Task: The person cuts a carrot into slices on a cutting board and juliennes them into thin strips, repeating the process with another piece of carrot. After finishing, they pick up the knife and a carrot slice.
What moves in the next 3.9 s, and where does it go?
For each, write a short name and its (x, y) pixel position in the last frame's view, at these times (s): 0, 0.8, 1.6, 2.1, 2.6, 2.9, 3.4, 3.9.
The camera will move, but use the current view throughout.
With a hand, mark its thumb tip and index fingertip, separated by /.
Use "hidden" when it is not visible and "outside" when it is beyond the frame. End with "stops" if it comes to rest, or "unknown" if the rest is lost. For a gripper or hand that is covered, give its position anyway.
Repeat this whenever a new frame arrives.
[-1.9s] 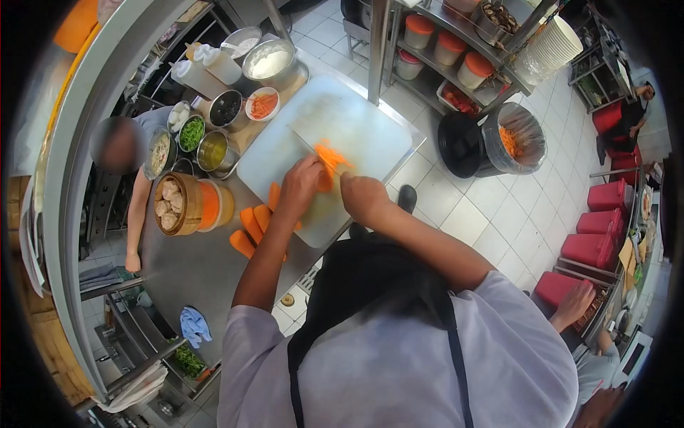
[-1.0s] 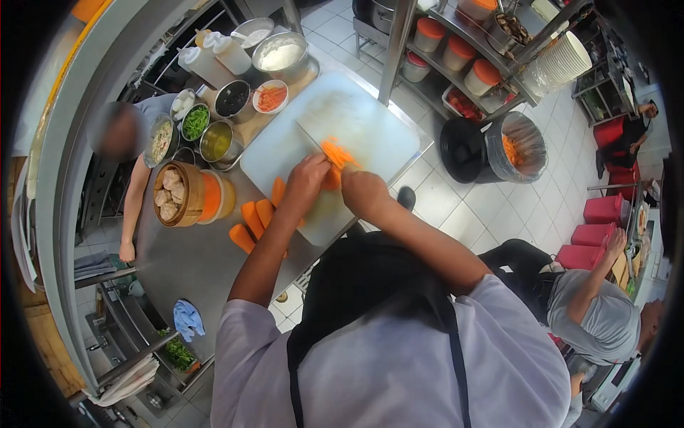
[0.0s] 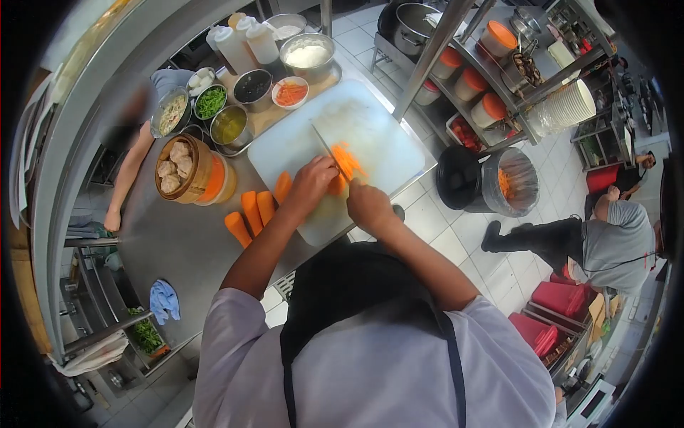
kitchen knife with yellow handle: (332, 155) (333, 166) (338, 169) (338, 170) (334, 166) (332, 165) (326, 161) (326, 163)
right hand: (355, 193)/(358, 190) (355, 209)/(364, 201) (358, 212)/(367, 204) (360, 215)/(369, 207) (351, 208)/(360, 202) (350, 207)/(360, 201) (347, 198)/(354, 191) (342, 202)/(353, 195)

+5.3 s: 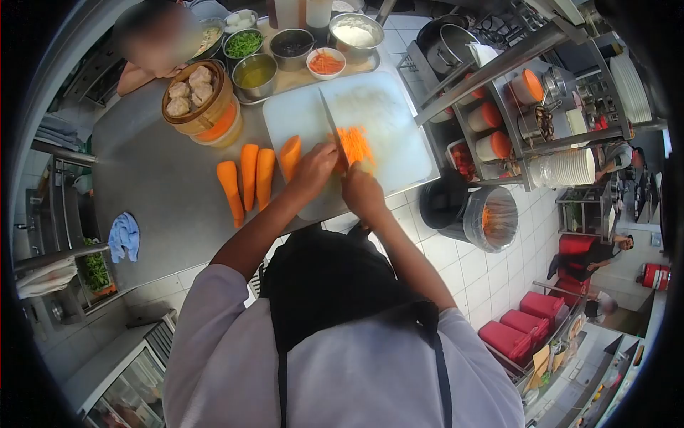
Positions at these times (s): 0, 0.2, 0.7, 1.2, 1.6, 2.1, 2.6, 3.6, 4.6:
kitchen knife with yellow handle: (337, 137) (341, 146) (337, 141) (341, 152) (334, 146) (333, 144) (332, 146) (357, 157) (417, 178)
pile of julienned carrot strips: (354, 146) (354, 148) (353, 147) (352, 147) (352, 147) (353, 147) (352, 148) (362, 143) (389, 129)
short carrot piece: (290, 156) (290, 156) (290, 156) (290, 156) (290, 156) (290, 156) (290, 156) (293, 160) (305, 158)
left hand: (332, 163)/(333, 160) (331, 163)/(332, 162) (330, 165)/(335, 160) (332, 164)/(337, 160) (330, 163)/(335, 158) (328, 162)/(329, 160) (326, 163)/(328, 160) (295, 161)/(285, 144) (377, 155)/(402, 144)
right hand: (343, 179)/(355, 175) (346, 184)/(361, 181) (344, 182)/(356, 180) (348, 189)/(359, 187) (341, 182)/(352, 180) (341, 180)/(352, 179) (338, 182)/(350, 182) (372, 189)/(383, 190) (429, 204)/(442, 192)

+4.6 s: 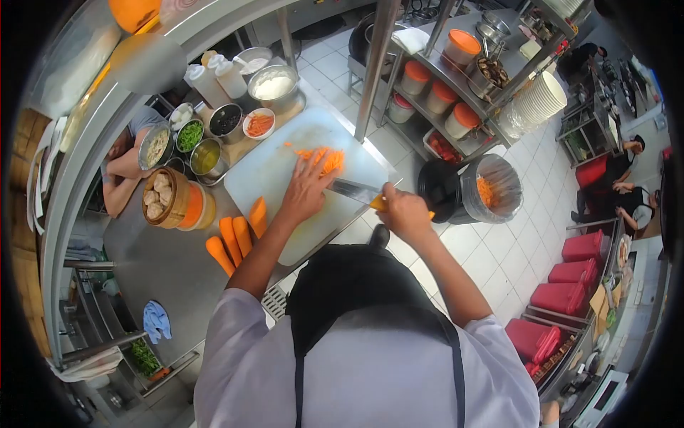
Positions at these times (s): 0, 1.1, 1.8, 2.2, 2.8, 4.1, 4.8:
kitchen knife with yellow handle: (361, 194) (322, 202) (323, 212) (319, 212) (309, 220) (310, 222) hidden
short carrot piece: (259, 216) (263, 211) (275, 232) (274, 214) (283, 210) (284, 210) (281, 205)
left hand: (320, 189)/(337, 169) (269, 217)/(259, 207) (283, 169)/(275, 149) (284, 219)/(270, 203) (291, 215)/(278, 200) stops
right hand: (384, 212)/(390, 196) (345, 228)/(356, 227) (344, 241)/(355, 239) (348, 241)/(350, 232) (344, 253)/(346, 247) (342, 257)/(344, 248) (315, 237)/(316, 228)

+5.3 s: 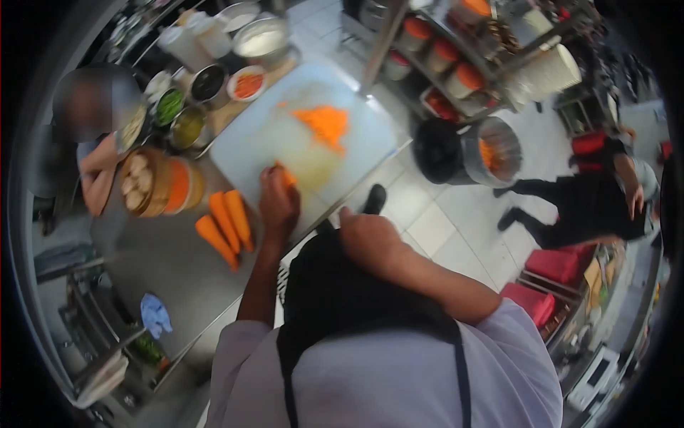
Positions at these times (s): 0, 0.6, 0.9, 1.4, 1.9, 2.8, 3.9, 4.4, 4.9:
kitchen knife with yellow handle: hidden (287, 168) (293, 169) (314, 187) (314, 188) (293, 176) (304, 175) (309, 190) (305, 188)
short carrot piece: (286, 179) (286, 174) (287, 173) (298, 173) (300, 176) (285, 172) (285, 180) stops
right hand: (349, 231)/(351, 225) (320, 202)/(322, 196) (326, 202)/(328, 195) (344, 221)/(341, 209) (343, 222)/(344, 216) (332, 212)/(333, 208) (339, 209)/(341, 200) (349, 227)/(351, 216) (346, 223)/(347, 218)

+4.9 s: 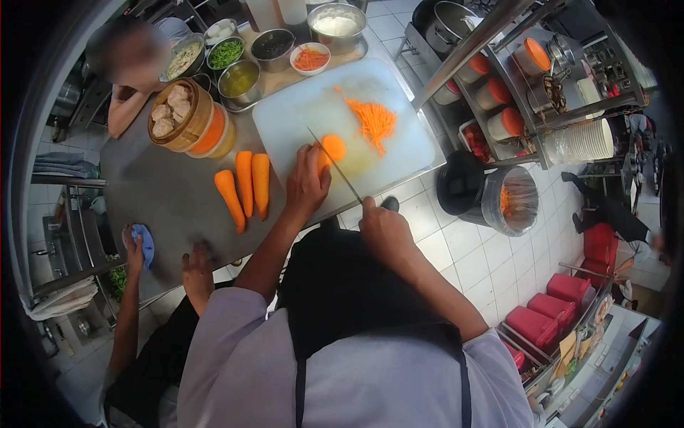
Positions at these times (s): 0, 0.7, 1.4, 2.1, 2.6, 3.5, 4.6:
kitchen knife with yellow handle: (341, 173) (328, 154) (342, 171) (339, 171) (330, 159) (342, 173) (327, 161)
right hand: (369, 220)/(372, 215) (350, 192)/(352, 188) (370, 217)/(375, 209) (367, 219)/(372, 210) (354, 199)/(357, 194) (370, 219)/(376, 211) (355, 200)/(356, 198)

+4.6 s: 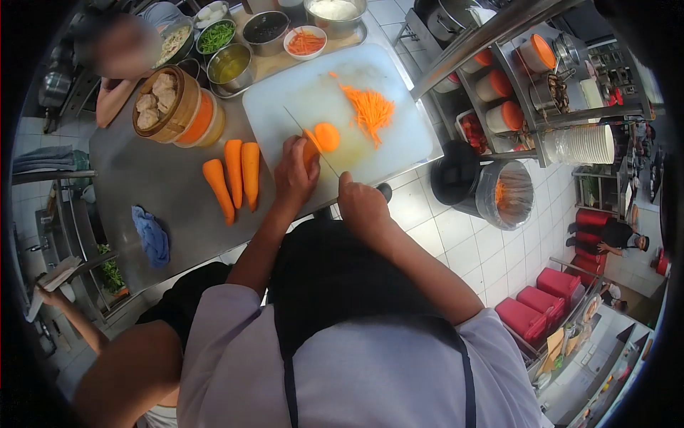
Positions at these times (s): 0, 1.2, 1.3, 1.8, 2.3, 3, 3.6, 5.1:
kitchen knife with yellow handle: (320, 152) (347, 176) (344, 179) (351, 190) (347, 190) (325, 157) (325, 150) (317, 147)
right hand: (348, 194)/(349, 191) (373, 226)/(384, 222) (372, 226)/(384, 224) (376, 233)/(386, 227) (373, 235)/(380, 229) (354, 202)/(360, 194) (352, 194)/(360, 190) (343, 186)/(348, 182)

